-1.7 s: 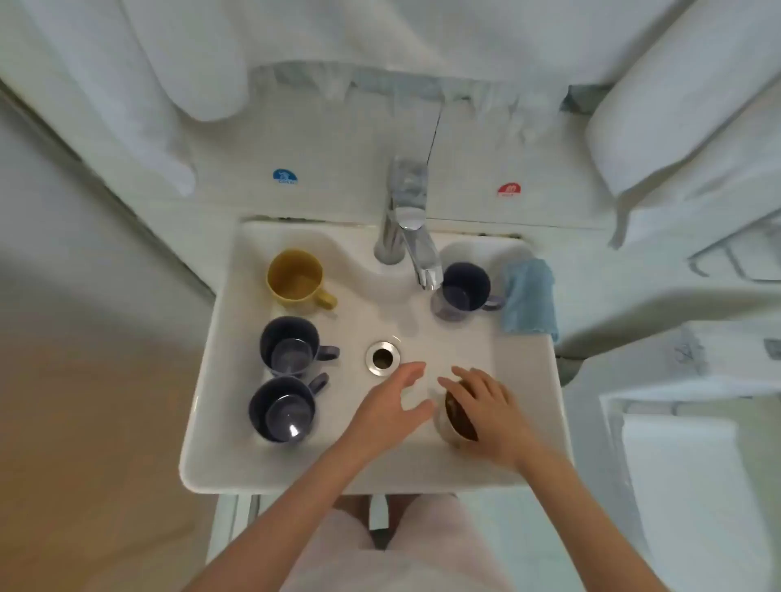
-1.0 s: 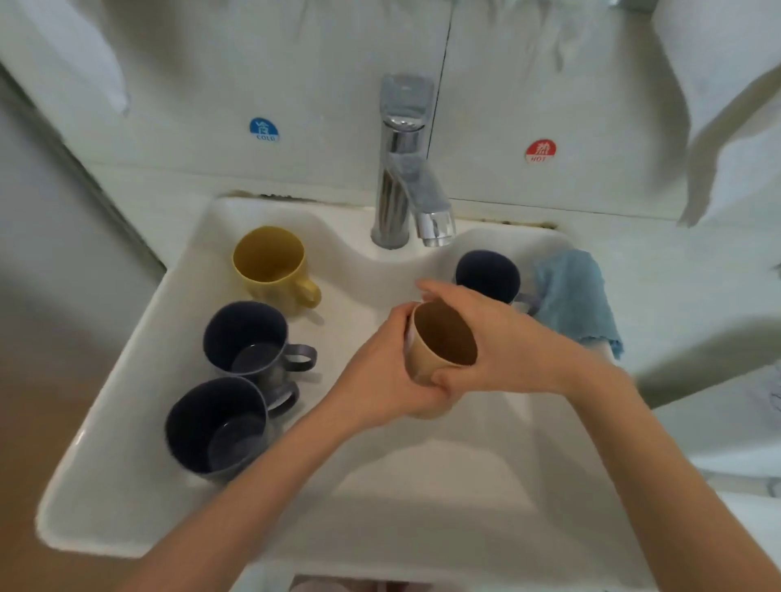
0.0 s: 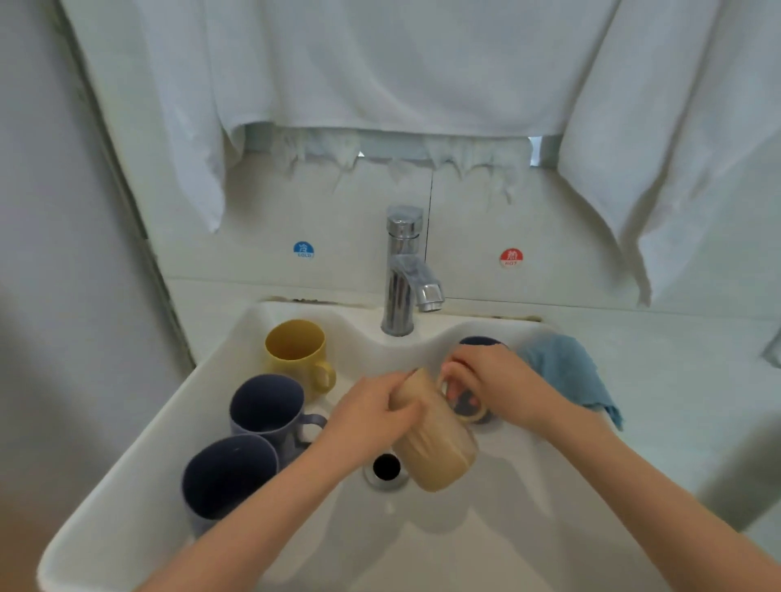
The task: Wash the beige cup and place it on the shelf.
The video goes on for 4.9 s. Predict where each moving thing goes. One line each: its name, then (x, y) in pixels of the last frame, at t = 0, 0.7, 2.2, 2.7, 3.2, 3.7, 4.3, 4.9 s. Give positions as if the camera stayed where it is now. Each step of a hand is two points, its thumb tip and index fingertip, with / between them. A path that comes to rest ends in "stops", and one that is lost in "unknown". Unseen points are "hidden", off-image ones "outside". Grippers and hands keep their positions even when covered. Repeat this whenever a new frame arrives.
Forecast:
beige cup: (431, 432) (435, 400) (438, 405) (423, 411) (428, 405) (411, 404) stops
left hand: (426, 398)/(427, 394) (409, 380)/(421, 384) (415, 379)/(432, 381) (416, 394)/(435, 394) (406, 393)/(422, 381) (399, 394)/(412, 382) (394, 392)/(406, 383) (391, 389)/(407, 386)
right hand: (447, 364)/(448, 388) (399, 215)/(383, 229) (402, 192)/(392, 209) (445, 431)/(426, 370) (427, 454)/(410, 373) (425, 450)/(419, 371) (442, 447)/(439, 365) (427, 442)/(410, 368)

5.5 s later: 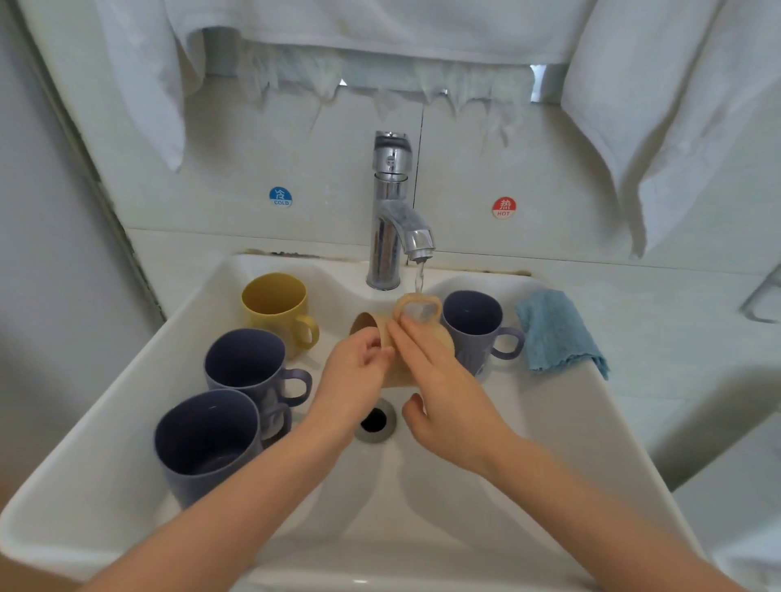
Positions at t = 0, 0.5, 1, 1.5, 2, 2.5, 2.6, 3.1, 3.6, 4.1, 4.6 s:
beige cup: (403, 349) (397, 343) (407, 352) (409, 347) (409, 347) (407, 347) (408, 350) (426, 347) (400, 348) stops
left hand: (390, 344)/(407, 337) (376, 337)/(392, 328) (377, 324)/(396, 331) (401, 337)/(391, 348) (395, 343)/(392, 361) (392, 333)/(380, 352) (389, 333)/(380, 348) (401, 341)/(402, 349) (401, 352)/(407, 324) (403, 354)/(408, 331) (402, 359)/(405, 323)
right hand: (414, 391)/(388, 315) (429, 380)/(408, 318) (421, 385)/(421, 317) (426, 372)/(390, 315) (402, 355)/(405, 313) (420, 344)/(418, 311) (427, 345)/(422, 312) (425, 373)/(427, 321) (416, 379)/(408, 311) (402, 397)/(375, 318) (440, 377)/(433, 298)

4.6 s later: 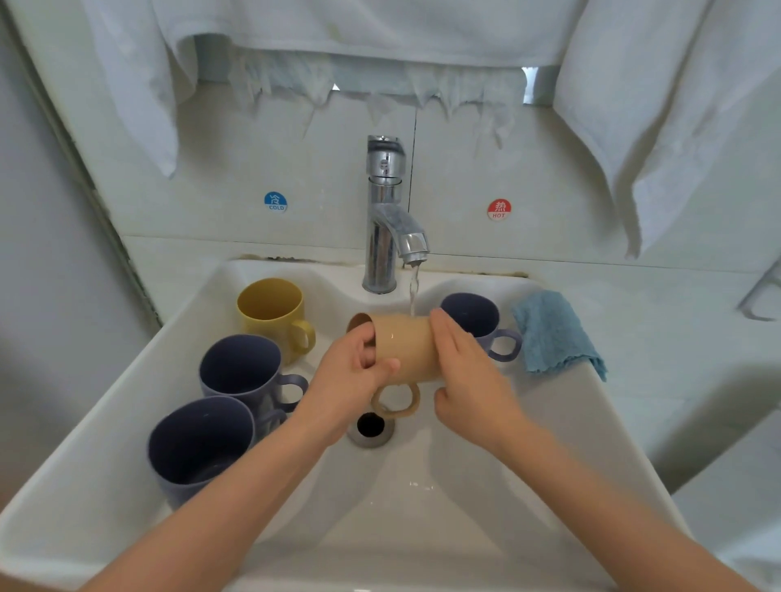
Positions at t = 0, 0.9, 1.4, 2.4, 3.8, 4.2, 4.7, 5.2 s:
beige cup: (400, 349) (406, 349) (392, 347) (379, 351) (387, 352) (386, 349) (387, 356) (389, 357)
left hand: (398, 363)/(401, 326) (396, 359)/(405, 329) (391, 373)/(405, 354) (379, 362)/(388, 338) (397, 366)/(398, 331) (392, 367)/(402, 336) (388, 366)/(400, 339) (390, 372)/(399, 349)
right hand: (436, 380)/(429, 301) (427, 381)/(430, 310) (404, 397)/(385, 314) (406, 398)/(418, 317) (411, 386)/(421, 306) (412, 387)/(405, 306) (424, 385)/(418, 308) (413, 383)/(419, 311)

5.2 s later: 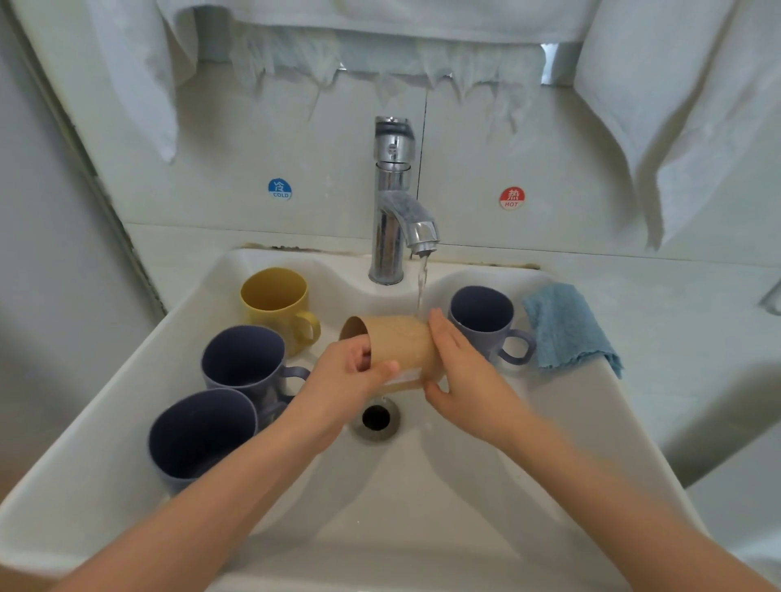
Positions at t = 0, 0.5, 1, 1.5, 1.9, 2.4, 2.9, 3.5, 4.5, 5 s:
beige cup: (395, 350) (402, 350) (403, 338) (392, 336) (405, 339) (403, 350) (421, 339) (418, 322) (410, 330) (417, 304)
left hand: (396, 366)/(406, 343) (402, 351)/(408, 333) (391, 361)/(404, 353) (400, 358)/(410, 352) (384, 440)/(363, 391) (407, 378)/(380, 389) (392, 365)/(413, 367) (389, 344)/(422, 343) (379, 346)/(388, 352) (381, 317)/(400, 324)
right hand: (419, 377)/(427, 304) (424, 381)/(419, 311) (398, 402)/(361, 322) (393, 395)/(373, 307) (387, 408)/(350, 327) (448, 356)/(446, 287) (416, 376)/(415, 293) (404, 356)/(414, 296) (388, 369)/(401, 303) (401, 340)/(420, 262)

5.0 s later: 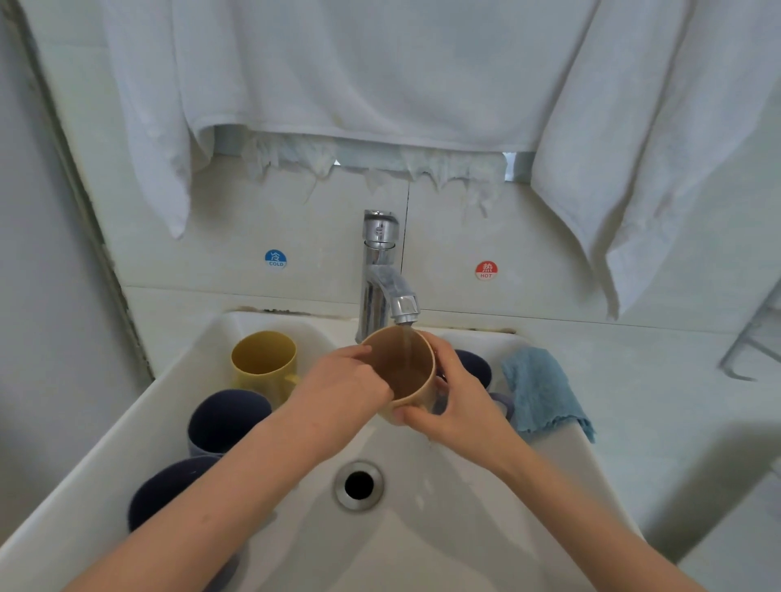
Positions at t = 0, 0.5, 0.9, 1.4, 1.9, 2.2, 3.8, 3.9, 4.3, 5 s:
beige cup: (400, 371) (398, 378) (397, 386) (399, 390) (388, 398) (389, 400) (389, 400) (387, 403) (386, 394) (389, 394)
left hand: (366, 383)/(385, 390) (383, 408)/(404, 400) (395, 430)/(406, 418) (391, 437)/(415, 419) (425, 415)/(420, 430) (401, 405)/(398, 420) unknown
right hand: (385, 408)/(403, 332) (391, 411)/(394, 351) (387, 422)/(392, 364) (390, 426)/(394, 369) (390, 431)/(391, 381) (391, 441)/(396, 368) (387, 444)/(397, 379) (386, 447)/(397, 385) (384, 443)/(400, 373) (390, 448)/(394, 376)

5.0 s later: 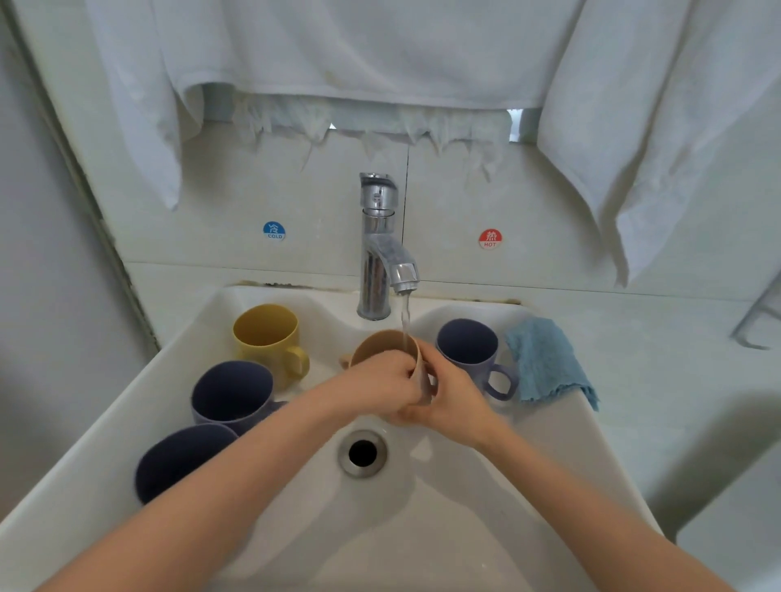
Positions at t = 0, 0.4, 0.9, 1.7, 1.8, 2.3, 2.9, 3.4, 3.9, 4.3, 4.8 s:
beige cup: (389, 364) (396, 360) (401, 372) (390, 363) (391, 366) (390, 375) (391, 362) (403, 375) (388, 368) (390, 399) (390, 404)
left hand: (414, 382)/(413, 392) (414, 388)/(418, 396) (425, 350)/(427, 348) (426, 352)/(430, 360) (422, 357)/(426, 367) (390, 405)/(394, 414) (431, 371)/(433, 376) (425, 345)/(429, 354) (417, 389)/(401, 399) (382, 338)/(383, 333) (367, 366)/(372, 347)
right hand: (391, 416)/(395, 346) (406, 404)/(405, 346) (390, 412)/(395, 360) (392, 407)/(399, 356) (392, 408)/(396, 351) (383, 426)/(385, 354) (378, 405)/(399, 351) (378, 411)/(399, 350) (376, 411)/(393, 354) (372, 420)/(387, 371) (376, 430)/(382, 374)

